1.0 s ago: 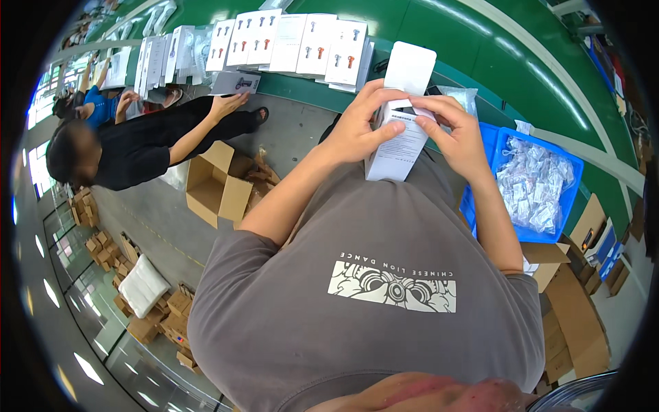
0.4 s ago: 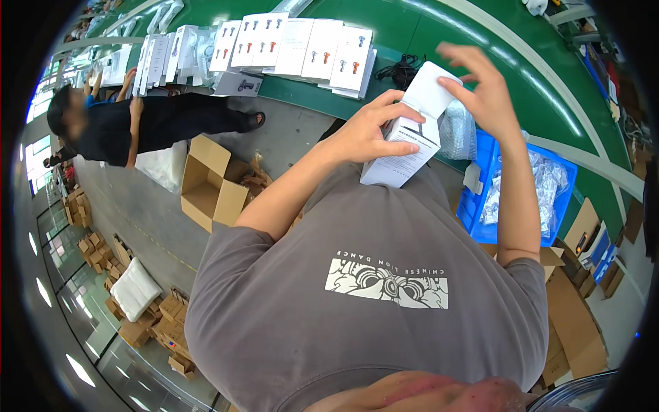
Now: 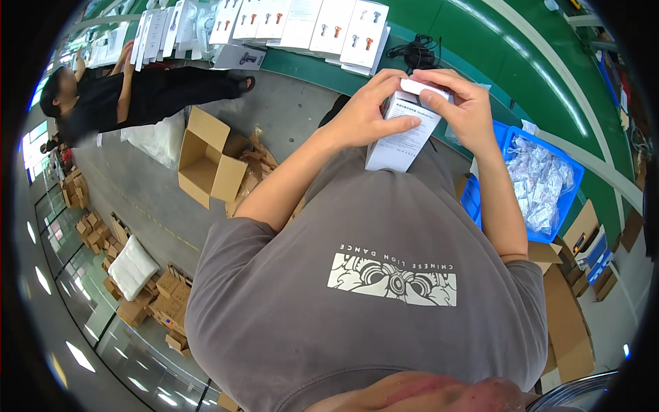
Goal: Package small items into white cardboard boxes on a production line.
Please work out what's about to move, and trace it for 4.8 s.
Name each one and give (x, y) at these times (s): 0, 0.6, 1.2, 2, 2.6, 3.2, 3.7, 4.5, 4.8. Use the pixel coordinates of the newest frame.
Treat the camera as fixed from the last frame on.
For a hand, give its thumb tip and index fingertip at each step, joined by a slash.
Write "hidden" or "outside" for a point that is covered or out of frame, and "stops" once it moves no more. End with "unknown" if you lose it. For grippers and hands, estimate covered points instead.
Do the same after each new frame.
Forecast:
white product box: (405, 129) (388, 128) (362, 16) (371, 27) stops
white product box: (179, 27) (179, 27) (179, 27) (179, 27) (184, 20) (140, 58) (217, 155) (293, 129) (322, 110)
bubble-wrapped handheld fan: outside outside outside outside outside outside outside (311, 9) (344, 11)
left hand: (416, 127)/(413, 99) (401, 128)/(382, 77) (385, 11)/outside (185, 46)/(173, 45) (193, 32)/(183, 33) (144, 76)/(146, 81) (201, 173)/(216, 143) (292, 74)/(285, 53) (325, 62)/(336, 55)
right hand: (422, 90)/(419, 79) (408, 112)/(398, 100) (389, 52)/(397, 39) outside outside outside unknown

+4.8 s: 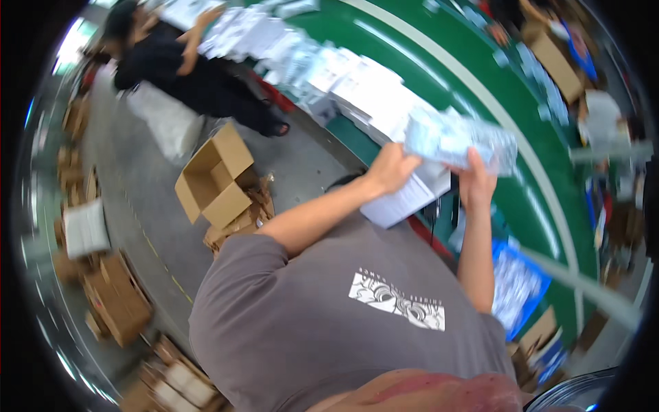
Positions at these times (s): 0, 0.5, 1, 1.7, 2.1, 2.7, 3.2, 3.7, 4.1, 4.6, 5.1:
white product box: (405, 196) (397, 156) (386, 144) (380, 133) (374, 123) (311, 68) (381, 85) (419, 49) (426, 50) (514, 155) (460, 225)
bubble-wrapped handheld fan: (460, 141) (455, 94) (443, 99) (392, 71) (352, 50) (308, 33) (378, 88) hidden hidden hidden hidden
left hand: (417, 161)/(421, 159) (413, 131)/(424, 132) (418, 122)/(426, 114) (405, 105)/(415, 100) (402, 100)/(410, 85) (317, 53)/(317, 36) (366, 115)/(377, 78) (412, 68)/(422, 39) (420, 35)/(414, 26) (493, 150)/(511, 135) (527, 109)/(547, 98)
right hand: (469, 150)/(478, 132) (480, 140)/(478, 128) (478, 151)/(496, 141) (409, 122)/(414, 113) (409, 102)/(416, 104) (451, 147)/(447, 147) (388, 165)/(392, 154) (401, 195)/(407, 183) (405, 231)/(402, 235) (464, 196)/(502, 188) (437, 230)/(452, 229)

